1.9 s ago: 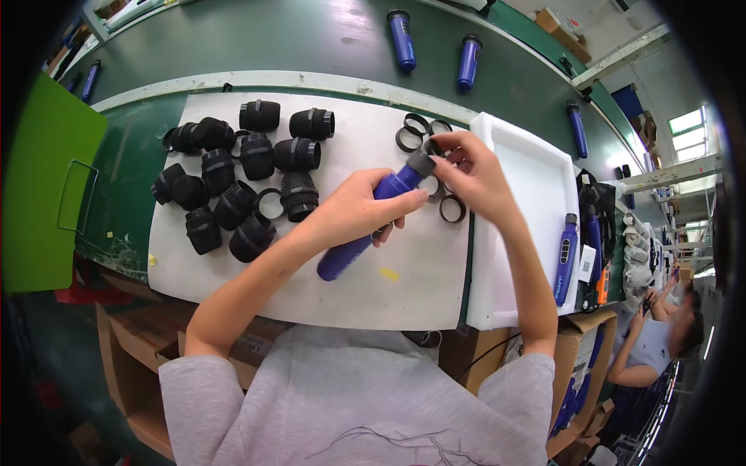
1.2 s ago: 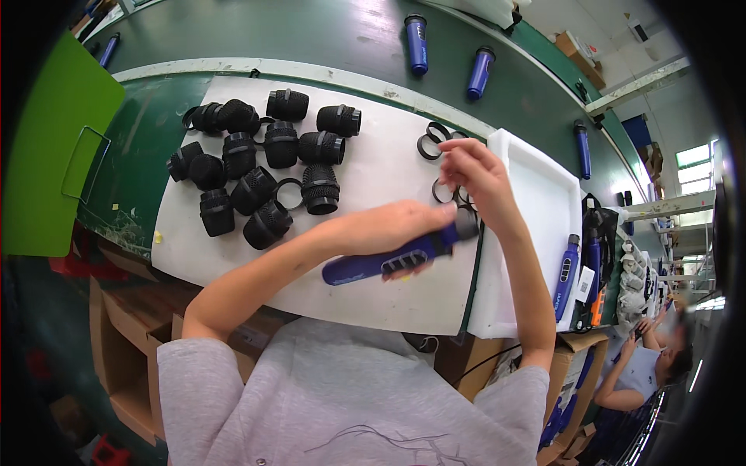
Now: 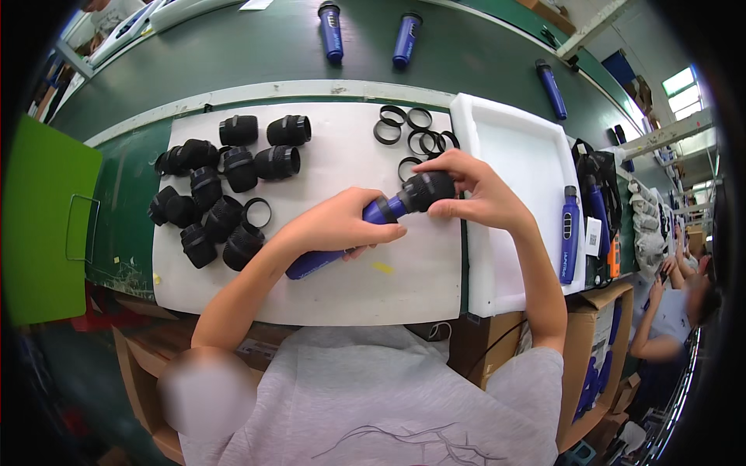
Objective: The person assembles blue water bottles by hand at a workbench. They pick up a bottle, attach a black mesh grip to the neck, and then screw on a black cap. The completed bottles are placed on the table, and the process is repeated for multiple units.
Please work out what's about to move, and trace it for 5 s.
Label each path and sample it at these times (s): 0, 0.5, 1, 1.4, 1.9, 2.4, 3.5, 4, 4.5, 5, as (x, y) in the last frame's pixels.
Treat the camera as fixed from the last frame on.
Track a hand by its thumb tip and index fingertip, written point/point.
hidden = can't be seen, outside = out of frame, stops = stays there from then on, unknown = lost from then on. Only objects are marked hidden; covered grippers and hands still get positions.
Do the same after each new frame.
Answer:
blue microphone body: (347, 236) (352, 241) (348, 242) (351, 241) (375, 228) stops
black mesh grille cap: (428, 191) (411, 211) (410, 207) (410, 208) (408, 210) (407, 216) (409, 214) (409, 208) (409, 207) (414, 213)
right hand: (430, 217)/(419, 175) (413, 239)/(401, 191) (418, 236)/(403, 187) (415, 234)/(403, 188) (410, 228)/(403, 196) (409, 208)/(401, 183) (413, 214)/(417, 207) (421, 219)/(413, 194) (416, 216)/(413, 192) (409, 214)/(411, 199)

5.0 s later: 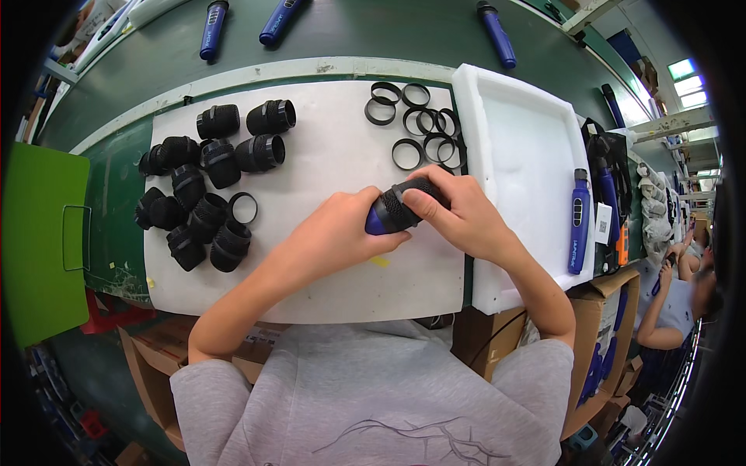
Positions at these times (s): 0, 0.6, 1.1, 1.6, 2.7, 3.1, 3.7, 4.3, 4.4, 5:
blue microphone body: (373, 221) (355, 255) (375, 272) (377, 269) (369, 248) (364, 261) (365, 284) (363, 300) (360, 289) (352, 279)
black mesh grille cap: (409, 204) (413, 215) (451, 228) (444, 216) (439, 204) (438, 214) (437, 227) (436, 231) (432, 222) (424, 221)
left hand: (405, 238)/(380, 219) (418, 253)/(390, 253) (418, 287)/(409, 287) (428, 264)/(406, 275) (422, 259)/(413, 244) (418, 268)/(411, 260) (417, 288)/(414, 281) (425, 274)/(409, 290) (427, 269)/(408, 284) (414, 272)/(391, 275)
right hand: (405, 204)/(407, 185) (412, 190)/(417, 198) (449, 223)/(438, 198) (436, 198)/(427, 200) (426, 189)/(423, 187) (424, 206)/(418, 193) (427, 221)/(416, 210) (425, 218)/(410, 212) (423, 210)/(409, 211) (415, 251)/(397, 188)

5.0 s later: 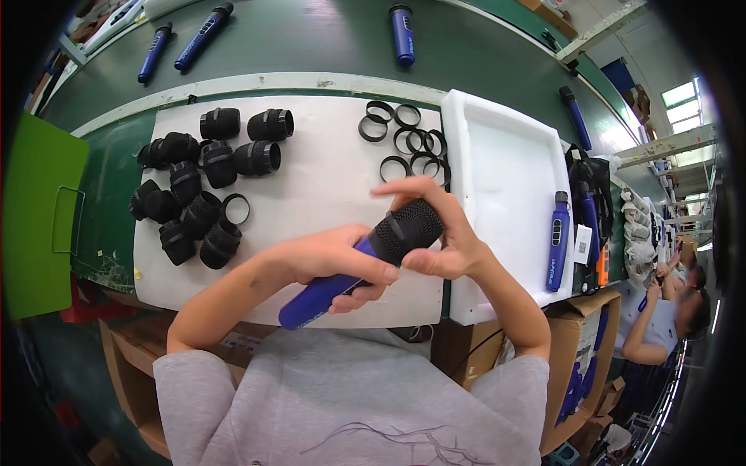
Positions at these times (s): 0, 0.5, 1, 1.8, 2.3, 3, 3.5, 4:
blue microphone body: (336, 282) (348, 272) (348, 291) (350, 296) (358, 274) (361, 276) (353, 232) (371, 210)
black mesh grille cap: (407, 231) (408, 220) (422, 233) (430, 254) (424, 226) (420, 217) (350, 143) (325, 135)
left hand: (395, 278)/(373, 281) (397, 265)/(378, 269) (404, 278)/(385, 290) (398, 297)/(382, 307) (404, 272)/(377, 278) (411, 256)/(382, 269) (332, 154)/(378, 190) (339, 154)/(367, 165)
right hand: (396, 257)/(384, 199) (382, 221)/(387, 218) (395, 240)/(393, 222) (399, 267)/(393, 249) (392, 240)/(383, 210) (386, 218)/(390, 210) (423, 173)/(393, 213) (368, 246)/(384, 215)

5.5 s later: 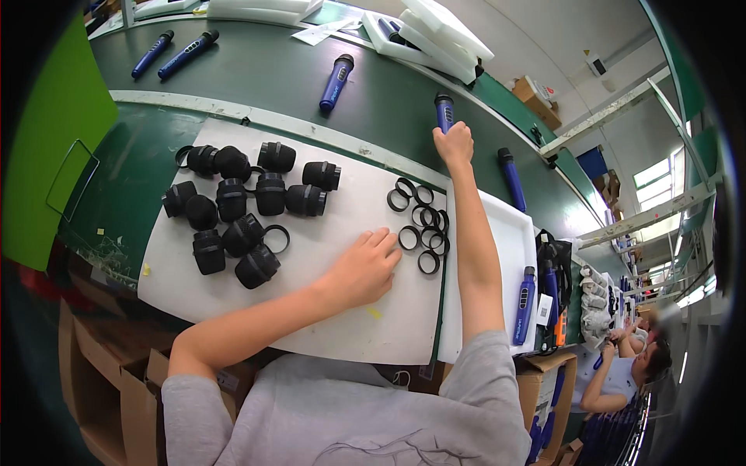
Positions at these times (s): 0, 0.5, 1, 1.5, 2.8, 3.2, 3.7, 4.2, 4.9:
blue microphone body: (446, 119) (410, 121) stops
blue microphone body: (523, 306) (523, 306) (523, 301) (408, 265) (406, 266) (399, 297) (396, 292) (384, 277) (381, 272)
black mesh grille cap: (443, 101) (414, 98) stops
black mesh grille cap: (305, 200) (305, 200) (305, 200) (305, 200) (305, 200) (305, 200) (391, 200) (430, 242) (417, 245)
black plastic ring: (409, 238) (409, 238) (409, 238) (409, 238) (416, 237) (423, 279) (411, 277) (395, 256) hidden
left hand: (387, 275)/(393, 253) (385, 279)/(391, 248) (385, 291)/(391, 255) (396, 230)/(402, 253) (409, 236)/(418, 260) (425, 279)/(426, 298) (426, 288)/(423, 294) (409, 275)/(404, 272) (407, 276)/(393, 264)
right hand: (435, 128)/(453, 128) (454, 182)/(468, 176) (515, 297)/(533, 287) (394, 284)/(399, 235) (457, 238)/(430, 197) (326, 226)/(332, 181) (388, 210)/(395, 183) (442, 254)/(437, 213) (426, 251)/(425, 225)

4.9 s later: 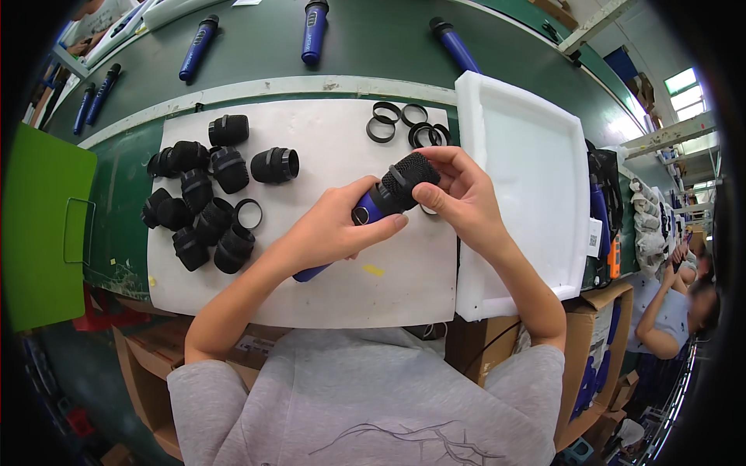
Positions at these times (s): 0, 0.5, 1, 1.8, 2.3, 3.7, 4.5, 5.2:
blue microphone body: (349, 231) (353, 226) (362, 220) (365, 221) (367, 225) (364, 223) (338, 231) (362, 225)
black mesh grille cap: (407, 182) (403, 188) (403, 193) (407, 194) (400, 200) stops
left hand: (401, 223)/(388, 208) (404, 221)/(382, 203) (403, 227)/(379, 208) (402, 231)/(381, 205) (400, 234)/(378, 201) (395, 233)/(375, 199) (387, 236)/(370, 202) (396, 247)/(379, 207)
right hand: (415, 187)/(417, 153) (402, 187)/(411, 171) (415, 205)/(408, 157) (425, 208)/(412, 166) (414, 207)/(404, 175) (416, 202)/(412, 179) (406, 191)/(420, 204) (431, 218)/(408, 177)

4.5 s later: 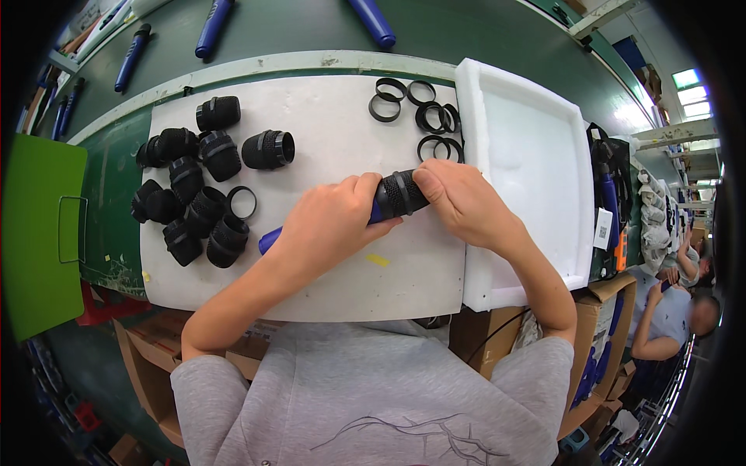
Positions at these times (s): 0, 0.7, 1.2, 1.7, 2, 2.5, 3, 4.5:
blue microphone body: (338, 218) (364, 213) (365, 214) (334, 221) (335, 222) (335, 220) (329, 208) (354, 198)
black mesh grille cap: (407, 192) (409, 192) (406, 193) (402, 193) (405, 197) (407, 196) (438, 153) hidden
black mesh grille cap: (268, 149) (268, 149) (268, 149) (268, 149) (268, 149) (268, 149) (268, 149) (406, 172)
left hand: (391, 223)/(373, 186) (401, 236)/(383, 193) (399, 230)/(377, 191) (390, 226)/(370, 189) (390, 229)/(371, 194) (394, 229)/(375, 190) (382, 206)/(357, 175) (395, 210)/(376, 145)
right hand: (413, 177)/(426, 189) (439, 206)/(415, 161) (429, 207)/(409, 166) (416, 192)/(408, 184) (413, 180)/(422, 199) (410, 204)/(405, 180) (435, 166)/(445, 131) (421, 199)/(420, 136)

